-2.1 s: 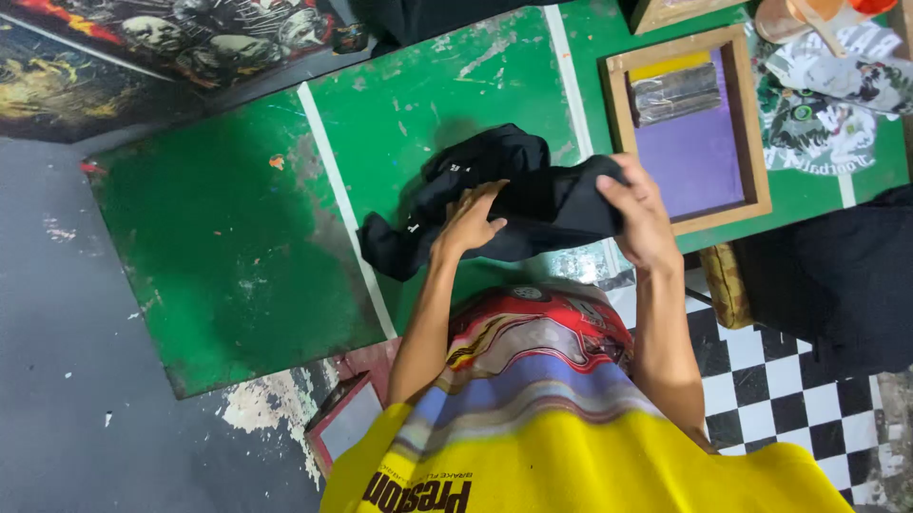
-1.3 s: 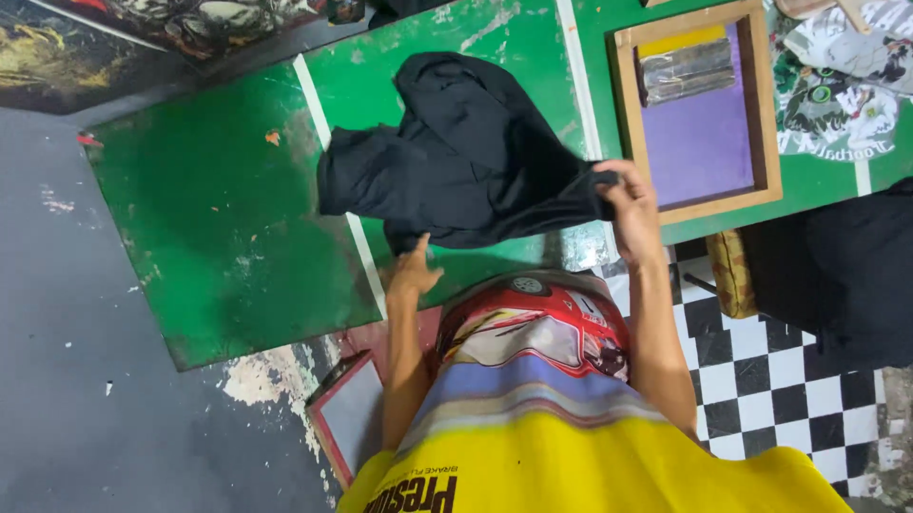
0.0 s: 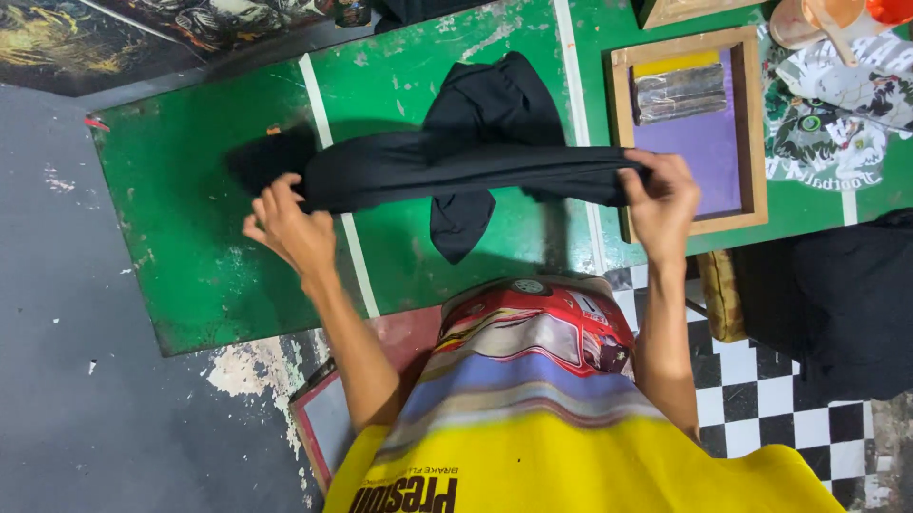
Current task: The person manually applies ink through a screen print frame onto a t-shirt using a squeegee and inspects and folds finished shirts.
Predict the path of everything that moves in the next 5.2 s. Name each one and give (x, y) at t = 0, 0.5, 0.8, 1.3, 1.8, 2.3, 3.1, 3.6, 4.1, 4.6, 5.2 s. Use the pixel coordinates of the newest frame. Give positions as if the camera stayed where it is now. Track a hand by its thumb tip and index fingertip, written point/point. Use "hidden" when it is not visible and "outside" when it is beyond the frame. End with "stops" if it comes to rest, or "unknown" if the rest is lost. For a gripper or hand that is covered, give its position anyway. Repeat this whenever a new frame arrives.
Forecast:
black t-shirt with white lettering: (478, 157) (452, 162) (460, 158) (452, 162) (439, 161) (439, 160) (461, 161) (461, 160) (476, 150) (477, 146) (506, 143)
left hand: (318, 213)/(299, 178) (529, 225)/(523, 209) (527, 223)/(525, 213) (517, 222)/(512, 213) (487, 222)/(485, 214) (472, 222)/(468, 214) (464, 221)/(464, 214) (444, 220)/(440, 213) (441, 215)/(431, 214) (452, 218)/(446, 212) (486, 240)/(487, 231)
right hand: (625, 173)/(631, 152) (537, 225)/(536, 214) (538, 224)/(539, 214) (526, 212)/(527, 207) (514, 209)/(519, 201) (490, 219)/(487, 208) (486, 221)/(481, 208) (477, 212)/(472, 198) (462, 215)/(462, 200) (476, 217)/(471, 199) (505, 238)/(501, 226)

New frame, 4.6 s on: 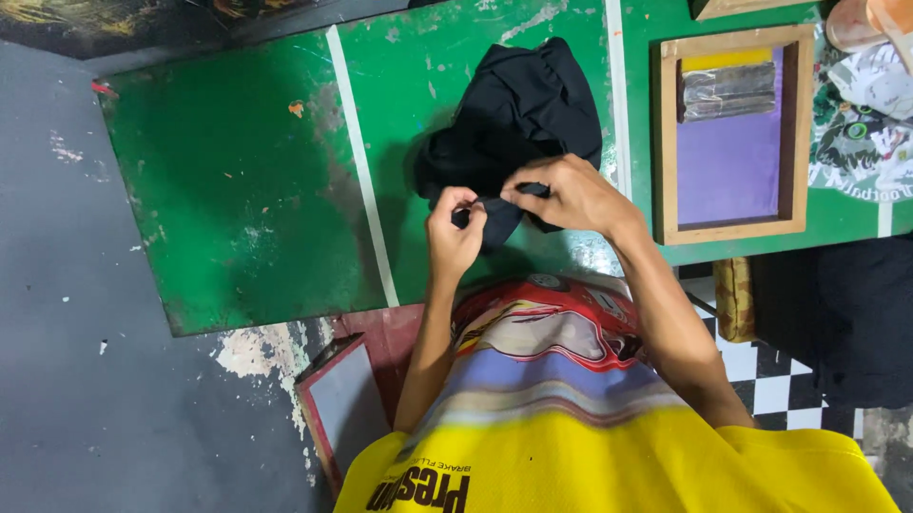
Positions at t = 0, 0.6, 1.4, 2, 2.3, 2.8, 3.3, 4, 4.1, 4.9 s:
black t-shirt with white lettering: (514, 131) (545, 129) (544, 133) (542, 147) (536, 144) (544, 132) (541, 152) (498, 189) (496, 207) (486, 170)
left hand: (479, 204)/(473, 198) (514, 229)/(517, 219) (526, 225)/(524, 216) (479, 216)/(484, 194) (456, 208)/(492, 171) (529, 217)/(516, 184) (493, 238)/(483, 204) (441, 256)/(441, 245) (429, 260)/(431, 253) (449, 252)/(456, 235)
right hand: (510, 204)/(506, 185) (537, 227)/(532, 215) (537, 225)/(538, 214) (557, 221)/(552, 229) (586, 154)/(563, 179) (530, 208)/(523, 194) (579, 210)/(569, 182) (488, 296)/(464, 293) (522, 260)/(507, 262) (520, 269)/(534, 282)

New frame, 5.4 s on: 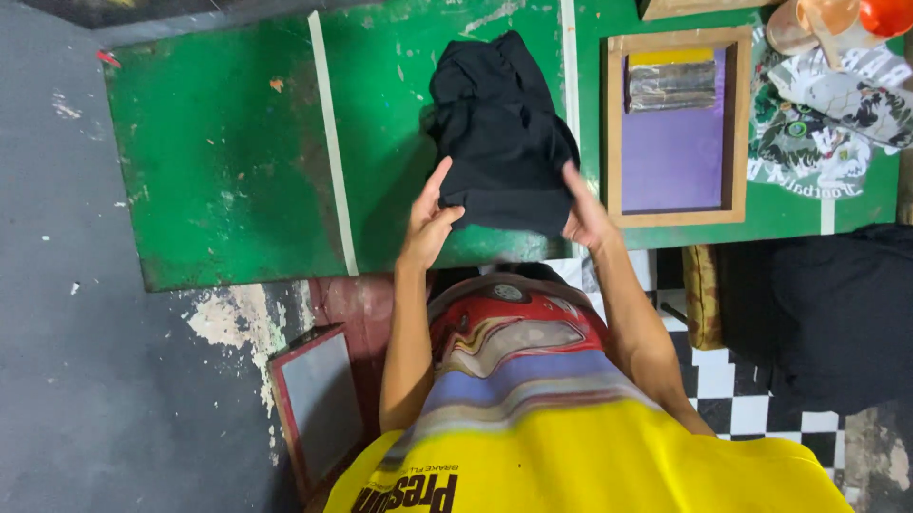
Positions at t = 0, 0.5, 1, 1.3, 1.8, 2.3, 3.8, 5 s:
black t-shirt with white lettering: (499, 135) (513, 148) (522, 148) (496, 145) (482, 132) (472, 128) (467, 125) (466, 80)
left hand: (460, 213)/(447, 158) (497, 244)/(484, 190) (482, 237)/(476, 187) (454, 211)/(440, 176) (416, 195)/(391, 150) (398, 187)/(370, 152) (470, 194)/(458, 159) (462, 154)/(464, 138)
right hand: (567, 167)/(540, 172) (532, 209)/(503, 224) (498, 212)/(500, 204) (474, 203)/(481, 190) (477, 194)/(480, 194) (509, 183)/(539, 168) (474, 205)/(478, 192) (489, 136)/(525, 114)

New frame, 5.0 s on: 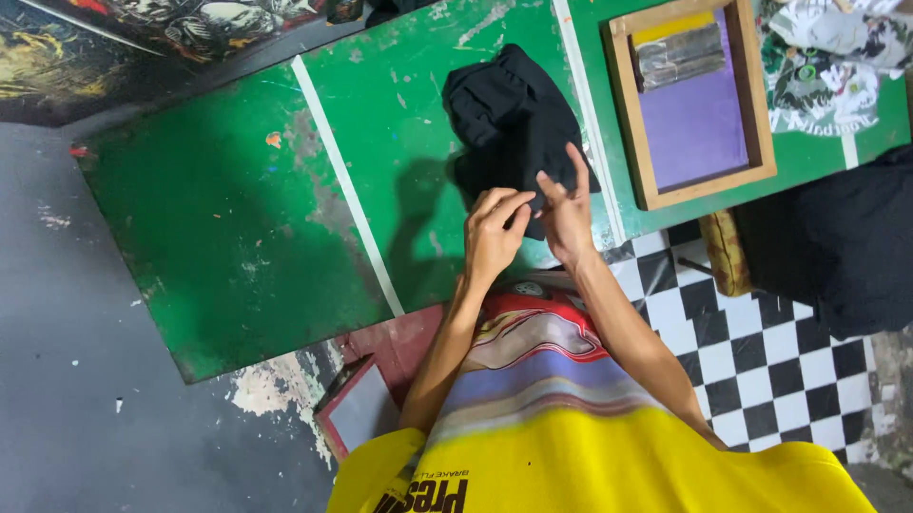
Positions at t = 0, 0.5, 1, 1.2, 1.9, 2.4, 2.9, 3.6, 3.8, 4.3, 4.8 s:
black t-shirt with white lettering: (514, 131) (546, 152) (557, 148) (550, 157) (524, 246) (563, 217) (568, 228) (550, 246) (554, 265) (534, 141) (542, 159)
left hand: (526, 204)/(528, 191) (549, 237)/(555, 220) (504, 208)/(487, 164) (510, 216)/(496, 174) (530, 237)/(512, 243) (495, 229)/(496, 212) (467, 252)/(460, 231) (426, 293)/(397, 285) (419, 301)/(399, 310) (410, 113)/(353, 107) (454, 119)/(432, 108)
right hand: (542, 177)/(570, 146) (665, 185)/(674, 176) (555, 214)/(549, 188) (550, 232)/(559, 221) (548, 251)/(548, 242) (632, 191)/(641, 179) (678, 178)/(674, 166) (682, 203)/(670, 195) (692, 211)/(709, 190) (627, 5)/outside (570, 88)/(598, 54)

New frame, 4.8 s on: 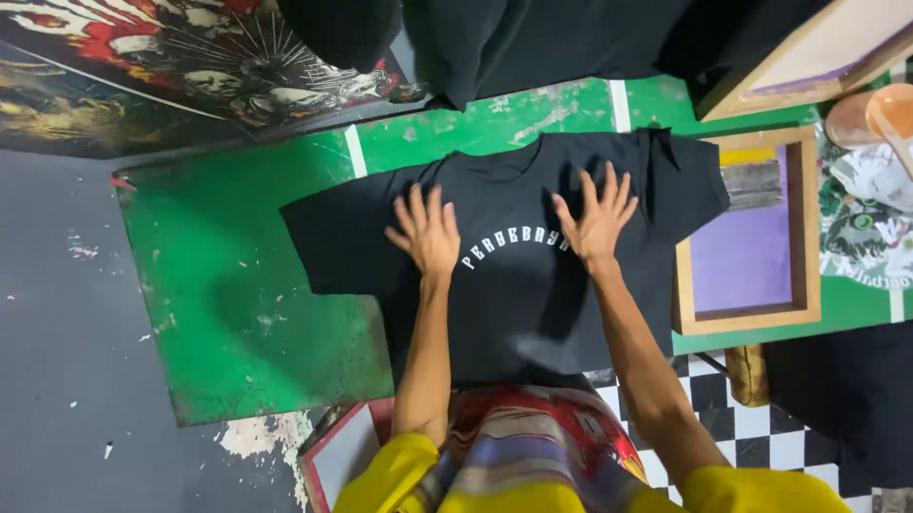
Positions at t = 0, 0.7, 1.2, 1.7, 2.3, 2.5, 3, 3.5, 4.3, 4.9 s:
black t-shirt with white lettering: (521, 256) (504, 250) (483, 253) (513, 270) (477, 267) (477, 267) (477, 267) (492, 262) (617, 265) (623, 266)
left hand: (444, 206)/(425, 192) (424, 312)/(410, 309) (410, 339)/(399, 342) (444, 359)/(440, 359) (409, 262)/(394, 250) (438, 208)/(415, 189) (373, 277)/(360, 268) (403, 326)/(397, 323) (574, 141)/(575, 132) (596, 114)/(589, 104)
right hand: (556, 199)/(587, 172) (410, 165)/(412, 154) (392, 144)/(401, 144) (457, 97)/(465, 102) (521, 197)/(537, 174) (546, 198)/(568, 161) (575, 213)/(602, 191) (597, 294)/(617, 277) (615, 346)/(618, 346) (625, 359)/(622, 358)

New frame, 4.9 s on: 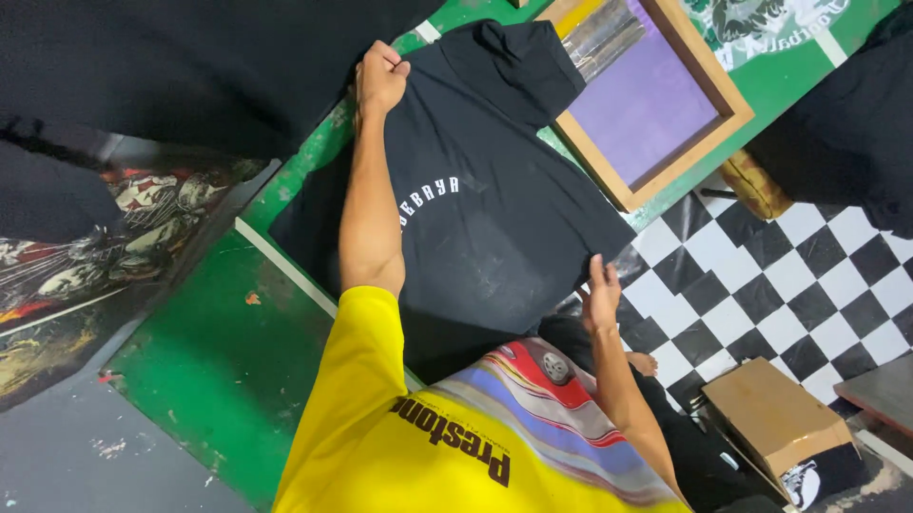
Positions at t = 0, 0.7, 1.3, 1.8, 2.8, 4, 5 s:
black t-shirt with white lettering: (464, 207) (446, 241) (452, 245) (454, 244) (446, 251) (434, 207) (437, 215)
left hand: (409, 66)/(397, 62) (400, 78)/(390, 73) (404, 95)/(392, 89) (405, 86)/(392, 82) (396, 63)/(389, 81) (430, 334)/(414, 341) (381, 192)/(360, 179)
right hand: (602, 259)/(608, 256) (598, 267)/(612, 271) (578, 285)/(589, 283) (570, 293)/(585, 290) (604, 291)/(602, 294) (559, 198)/(581, 181) (428, 168)/(421, 131)

